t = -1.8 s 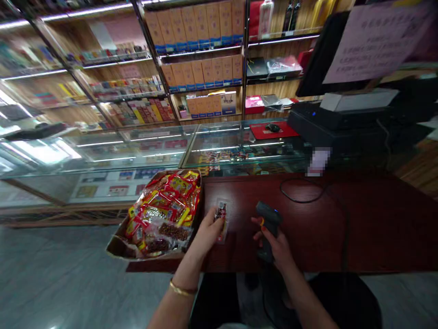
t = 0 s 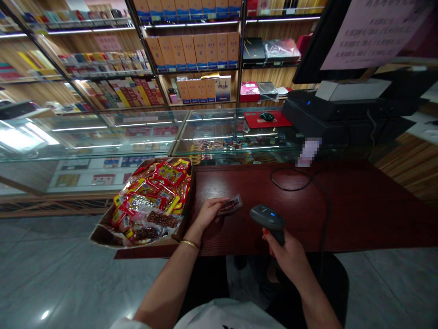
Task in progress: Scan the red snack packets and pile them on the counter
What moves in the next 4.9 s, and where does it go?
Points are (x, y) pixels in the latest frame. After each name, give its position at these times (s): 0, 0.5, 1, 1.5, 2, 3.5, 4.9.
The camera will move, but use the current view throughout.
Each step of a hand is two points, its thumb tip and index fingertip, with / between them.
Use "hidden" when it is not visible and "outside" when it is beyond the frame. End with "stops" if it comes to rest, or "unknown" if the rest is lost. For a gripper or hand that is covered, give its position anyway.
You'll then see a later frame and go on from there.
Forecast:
handheld barcode scanner: (270, 221) (271, 220) (276, 220) (301, 221) (262, 219) (260, 228) (291, 229)
small clear packet of dark snack: (230, 206) (230, 205) (236, 203) (314, 201) stops
small clear packet of dark snack: (162, 219) (162, 219) (162, 219) (162, 219) hidden (221, 208) (267, 205)
left hand: (224, 205)/(230, 201) (224, 204)/(229, 201) (233, 202)/(234, 197) (286, 194)/(286, 184) (159, 210)/(165, 192) (223, 214)/(229, 205) (273, 209)/(272, 199)
right hand: (265, 230)/(266, 236) (266, 231)/(267, 238) (270, 230)/(269, 234) (293, 230)/(289, 235) (257, 234)/(258, 231) (257, 241)/(256, 237) (284, 239)/(282, 243)

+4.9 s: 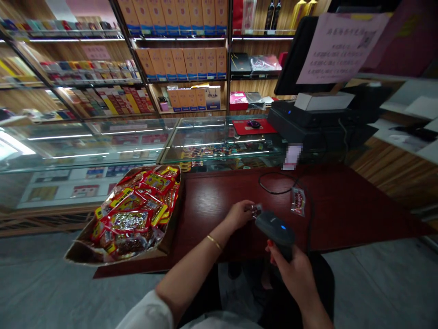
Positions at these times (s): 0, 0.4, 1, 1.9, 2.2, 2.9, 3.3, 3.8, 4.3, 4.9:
handheld barcode scanner: (277, 232) (288, 233) (251, 233) (262, 232) (261, 232) (251, 232) stops
small clear packet of dark snack: (255, 210) (283, 205) stops
small red snack packet: (130, 220) (130, 220) (158, 221) (198, 223) (200, 217) (211, 205) stops
left hand: (261, 214)/(260, 204) (262, 208)/(263, 193) (122, 233)/(132, 209) (196, 235)/(197, 217) (199, 223)/(196, 213) (213, 205)/(208, 192) (211, 205)/(211, 195) stops
right hand: (270, 243)/(270, 247) (278, 242)/(277, 248) (244, 248)/(246, 246) (254, 246)/(256, 248) (254, 246)/(255, 247) (245, 245)/(248, 244) stops

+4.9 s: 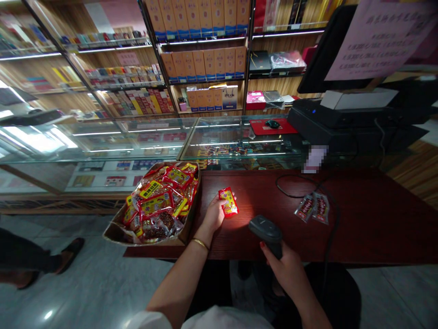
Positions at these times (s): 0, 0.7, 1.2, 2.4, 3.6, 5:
handheld barcode scanner: (268, 232) (268, 232) (268, 232) (268, 237) (281, 236) (283, 234)
small red snack packet: (228, 201) (229, 202) (228, 202) (234, 208) (298, 202) (298, 202)
small red snack packet: (155, 204) (155, 204) (155, 204) (155, 204) (155, 204) (230, 215)
left hand: (227, 202)/(227, 193) (228, 202)/(228, 192) (228, 202)/(227, 193) (233, 206)/(233, 196) (227, 202)/(229, 196) (228, 215)/(231, 210)
right hand: (264, 243)/(265, 243) (263, 244)/(265, 243) (264, 244)/(265, 245) (265, 248)/(264, 248) (271, 249)/(275, 253) (273, 246)/(274, 249)

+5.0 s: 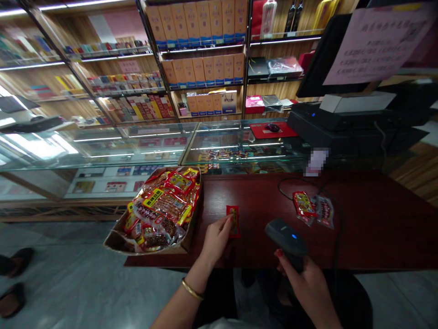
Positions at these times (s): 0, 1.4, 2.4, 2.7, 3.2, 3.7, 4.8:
handheld barcode scanner: (288, 240) (270, 243) (284, 243) (266, 241) (271, 242) (272, 242) (281, 242)
small red snack packet: (233, 221) (224, 210) (311, 196) stops
long yellow-ended snack packet: (166, 206) (166, 206) (166, 206) (166, 206) (166, 206) (172, 212) (248, 207)
left hand: (230, 221)/(234, 216) (223, 210)/(223, 203) (221, 215)/(226, 206) (167, 225)/(173, 202) (174, 217)/(180, 207) (173, 233)/(184, 207) (237, 213)/(237, 199)
right hand: (279, 253)/(279, 256) (264, 255)/(265, 258) (276, 257)/(277, 260) (260, 254)/(262, 258) (265, 256)/(266, 258) (267, 255)/(268, 257) (274, 254)/(275, 253)

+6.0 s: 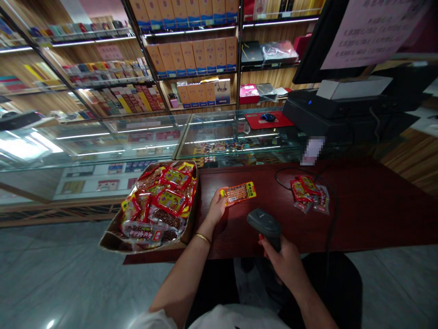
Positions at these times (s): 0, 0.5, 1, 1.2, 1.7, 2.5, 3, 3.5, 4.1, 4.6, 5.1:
handheld barcode scanner: (267, 226) (288, 228) (306, 235) (291, 230) (276, 230) (276, 230) (275, 231) (275, 230) (308, 236) (270, 229) (272, 231)
long yellow-ended snack packet: (238, 193) (251, 192) (326, 191) stops
small red snack packet: (171, 201) (171, 201) (171, 201) (171, 201) (173, 201) (236, 199) (233, 199) (233, 200) (302, 182) (295, 176) (295, 176)
left hand: (229, 196)/(228, 190) (240, 193)/(239, 187) (290, 194)/(286, 180) (226, 197)/(229, 188) (179, 205)/(158, 189) (238, 198)/(236, 195) (232, 196)/(231, 193) (231, 195)/(230, 192) (295, 182)/(289, 177) (166, 207)/(165, 198) (180, 216)/(178, 195)
right hand: (262, 236)/(261, 239) (281, 238)/(278, 242) (297, 244)/(292, 250) (282, 241)/(280, 248) (269, 242)/(268, 247) (271, 242)/(271, 241) (271, 242)/(271, 243) (271, 240)/(270, 239) (298, 244)/(296, 245) (264, 242)/(265, 242) (266, 245)/(267, 243)

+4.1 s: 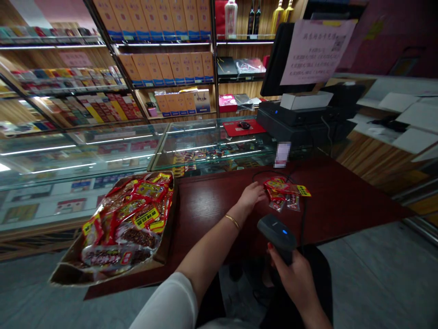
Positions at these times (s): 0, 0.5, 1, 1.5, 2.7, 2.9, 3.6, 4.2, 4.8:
handheld barcode scanner: (279, 236) (247, 234) (249, 236) (251, 236) (254, 231) (249, 227) (250, 227) (285, 236) (246, 235)
long yellow-ended snack packet: (150, 215) (150, 215) (150, 215) (156, 215) (212, 215) (214, 219) (214, 218) (290, 204) (289, 214)
left hand: (267, 185)/(263, 181) (135, 226)/(135, 215) (154, 233)/(151, 211) (146, 234)/(150, 231) (209, 219)/(208, 214) (211, 220)/(212, 218) (210, 218)/(211, 216) (280, 204)/(276, 193) (160, 228)/(154, 210)
right hand: (271, 245)/(270, 247) (241, 248)/(244, 248) (243, 251)/(246, 249) (245, 249)/(247, 250) (248, 243)/(250, 245) (244, 238)/(246, 237) (245, 239)/(248, 241) (274, 246)/(274, 254) (238, 249)/(242, 252)

